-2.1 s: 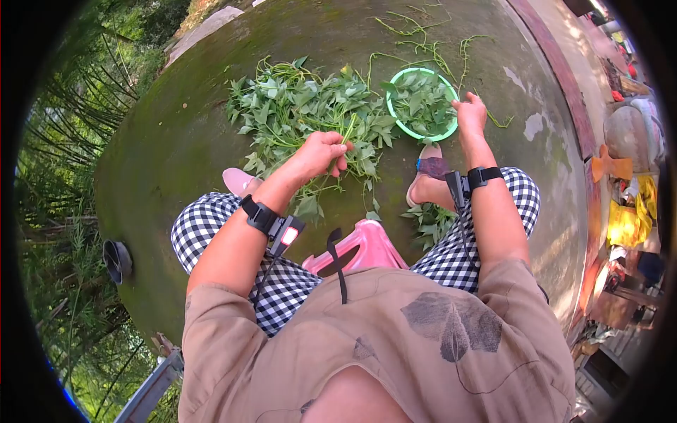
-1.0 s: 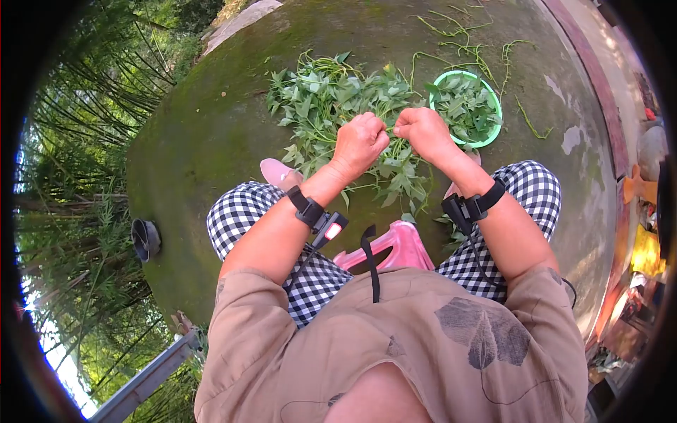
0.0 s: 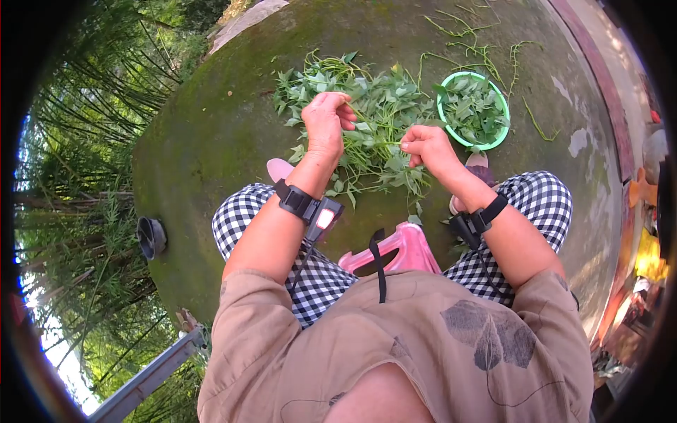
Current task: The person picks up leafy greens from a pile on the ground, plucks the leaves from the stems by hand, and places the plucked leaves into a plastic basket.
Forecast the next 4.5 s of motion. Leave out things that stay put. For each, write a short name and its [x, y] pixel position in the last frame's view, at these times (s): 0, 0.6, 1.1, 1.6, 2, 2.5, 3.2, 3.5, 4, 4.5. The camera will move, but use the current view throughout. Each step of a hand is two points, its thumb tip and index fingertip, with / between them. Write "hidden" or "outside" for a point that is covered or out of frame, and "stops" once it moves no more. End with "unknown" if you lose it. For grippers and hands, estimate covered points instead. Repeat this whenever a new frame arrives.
leafy green vine stem: [389, 142] [428, 168] [387, 148] [391, 153] [398, 163] [395, 158] [397, 160] [398, 163] [394, 154] [391, 153]
left hand: [340, 98]/[347, 99] [288, 75]/[298, 74] [348, 103]/[356, 105] [351, 106]/[356, 111] [368, 140]/[378, 132] [381, 138]/[381, 139] [321, 92]/[329, 80] [379, 142]/[383, 137] [391, 154]/[387, 153] [387, 151]/[386, 155]
right hand: [404, 145]/[404, 147] [437, 145]/[429, 132] [397, 157]/[393, 159] [399, 164]/[400, 166] [410, 173]/[410, 170] [406, 167]/[407, 162] [413, 171]/[412, 167] [409, 171]/[409, 167] [400, 167]/[400, 156] [395, 156]/[393, 153]

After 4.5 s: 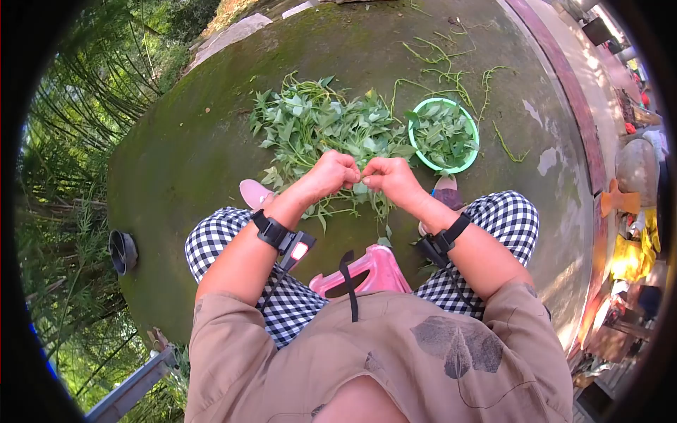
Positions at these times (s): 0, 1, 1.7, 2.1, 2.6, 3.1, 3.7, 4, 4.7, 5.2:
leafy green vine stem: hidden hidden hidden hidden hidden hidden hidden [373, 161] [403, 178] [383, 114]
left hand: [358, 176]/[357, 179] [365, 177]/[365, 176] [339, 138]/[340, 141] [350, 160]/[353, 161] [350, 169]/[347, 172] [364, 174]/[364, 178] [370, 166]/[367, 171] [342, 135]/[342, 136] [407, 106]/[404, 101] [329, 116]/[330, 115]
right hand: [366, 181]/[364, 178] [377, 162]/[376, 162] [376, 164]/[377, 162] [383, 159]/[382, 158] [378, 164]/[380, 158] [368, 179]/[370, 176] [371, 175]/[374, 175] [393, 193]/[387, 193] [417, 170]/[412, 169] [428, 120]/[417, 126]

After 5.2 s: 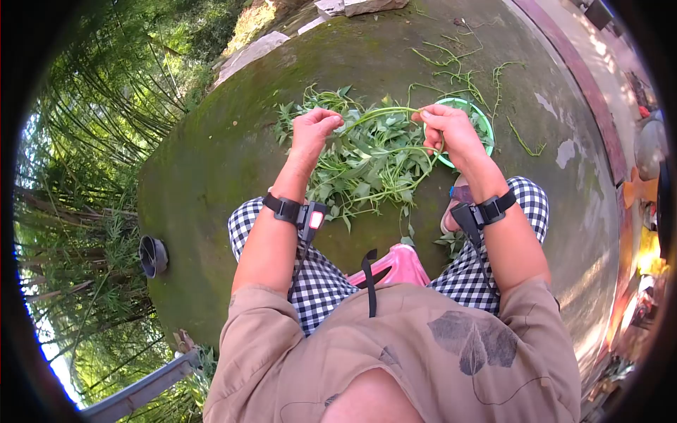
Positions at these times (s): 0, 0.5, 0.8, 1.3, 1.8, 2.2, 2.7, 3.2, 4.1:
leafy green vine stem: [383, 111] [371, 122] [368, 116] [368, 126] [369, 130] [372, 137] [375, 142] [363, 135] [367, 140]
left hand: [337, 117]/[339, 117] [354, 127]/[353, 125] [356, 127]/[356, 118] [361, 133]/[359, 131] [362, 133]/[358, 133] [363, 142]/[364, 142] [370, 146]/[365, 147] [365, 142]/[367, 147] [369, 147]/[369, 152]
right hand: [423, 112]/[415, 118] [389, 118]/[384, 126] [386, 117]/[380, 124] [379, 128]/[375, 135] [377, 138]/[378, 133] [379, 141]/[382, 141] [378, 144]/[380, 142] stops

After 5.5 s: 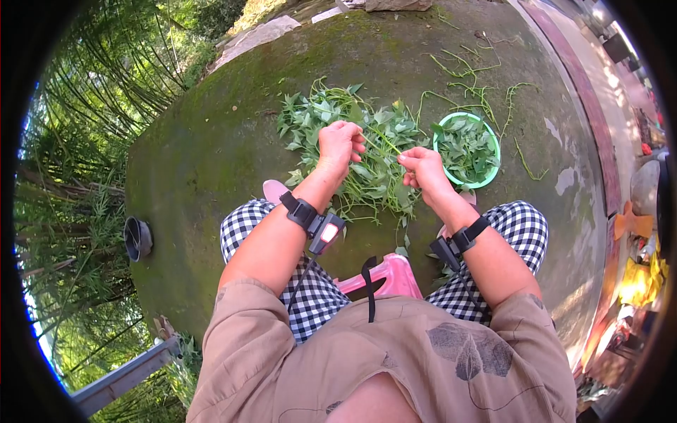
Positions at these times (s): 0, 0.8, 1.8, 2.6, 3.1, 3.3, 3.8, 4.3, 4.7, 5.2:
leafy green vine stem: [389, 145] [408, 145] [384, 166] [392, 171] [393, 173] [393, 173] [395, 168] stops
left hand: [358, 128]/[359, 130] [309, 110]/[315, 112] [356, 132]/[363, 137] [377, 165]/[376, 162] [389, 151]/[388, 152] [385, 144]/[384, 145] [333, 97]/[340, 100] [384, 158]/[387, 152] [384, 165]/[381, 169] [389, 169]/[388, 172]
right hand: [400, 157]/[401, 160] [424, 166]/[426, 169] [391, 179]/[392, 178] [397, 182]/[398, 180] [393, 174]/[396, 177] [394, 174]/[397, 178] [400, 181]/[401, 183] [397, 179]/[398, 180] [398, 181]/[401, 172] [395, 177]/[396, 172]

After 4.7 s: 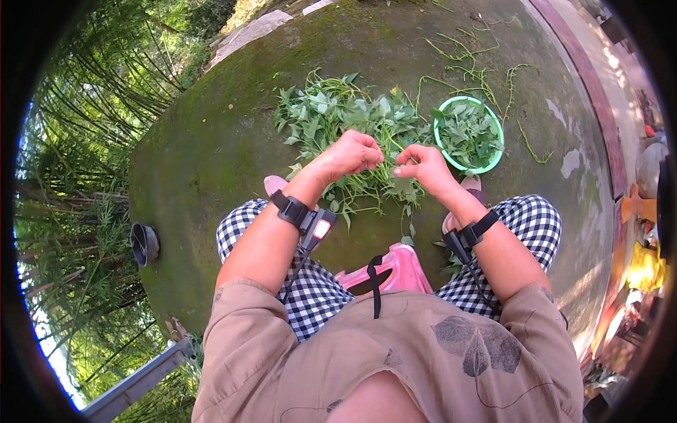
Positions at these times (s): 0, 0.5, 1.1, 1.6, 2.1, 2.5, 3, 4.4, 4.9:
leafy green vine stem: [391, 162] [390, 157] [412, 120] [413, 128] [405, 162] [401, 144] [397, 160] [403, 146] [396, 149]
handful of plucked leaves: hidden hidden hidden hidden hidden hidden hidden [318, 138] [361, 152]
left hand: [383, 157]/[380, 161] [388, 162]/[387, 164] [369, 178]/[365, 181] [377, 169]/[378, 160] [395, 168]/[394, 169] [366, 137]/[369, 134] [381, 164]/[384, 164] [328, 108]/[335, 110] [377, 152]/[376, 151]
right hand: [399, 173]/[401, 164] [395, 169]/[396, 164] [415, 140]/[417, 139] [416, 143]/[417, 141] [409, 150]/[408, 142] [413, 158]/[414, 160] [415, 163]/[412, 165] [423, 151]/[422, 155] [415, 151]/[414, 157]

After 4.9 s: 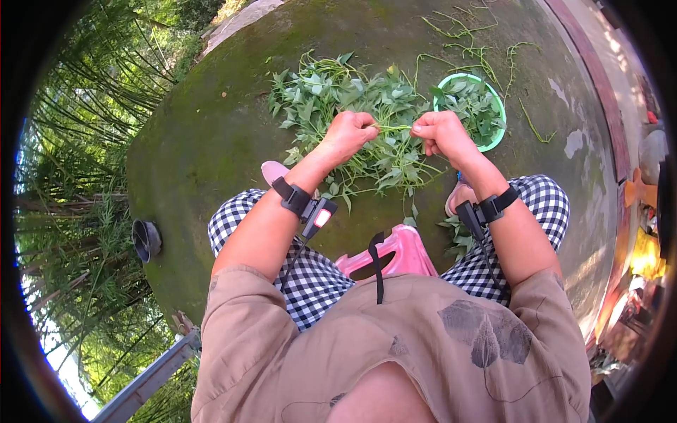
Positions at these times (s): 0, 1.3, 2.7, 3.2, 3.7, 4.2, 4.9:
long leafy green vine: hidden [405, 186] [395, 121] [402, 116] [406, 89] [418, 116] [423, 133]
handful of plucked leaves: [358, 131] [482, 94] hidden hidden hidden hidden hidden
left hand: [375, 131]/[373, 130] [495, 78]/[478, 71] [379, 127]/[371, 137] [409, 138]/[396, 124] [386, 133]/[400, 120] [403, 144]/[422, 108] [405, 149]/[424, 124]
right hand: [414, 128]/[414, 134] [422, 204]/[418, 203] [437, 92]/[442, 74] [409, 96]/[402, 102] [466, 72]/[459, 88] [432, 110]/[425, 118] [435, 103]/[424, 112]

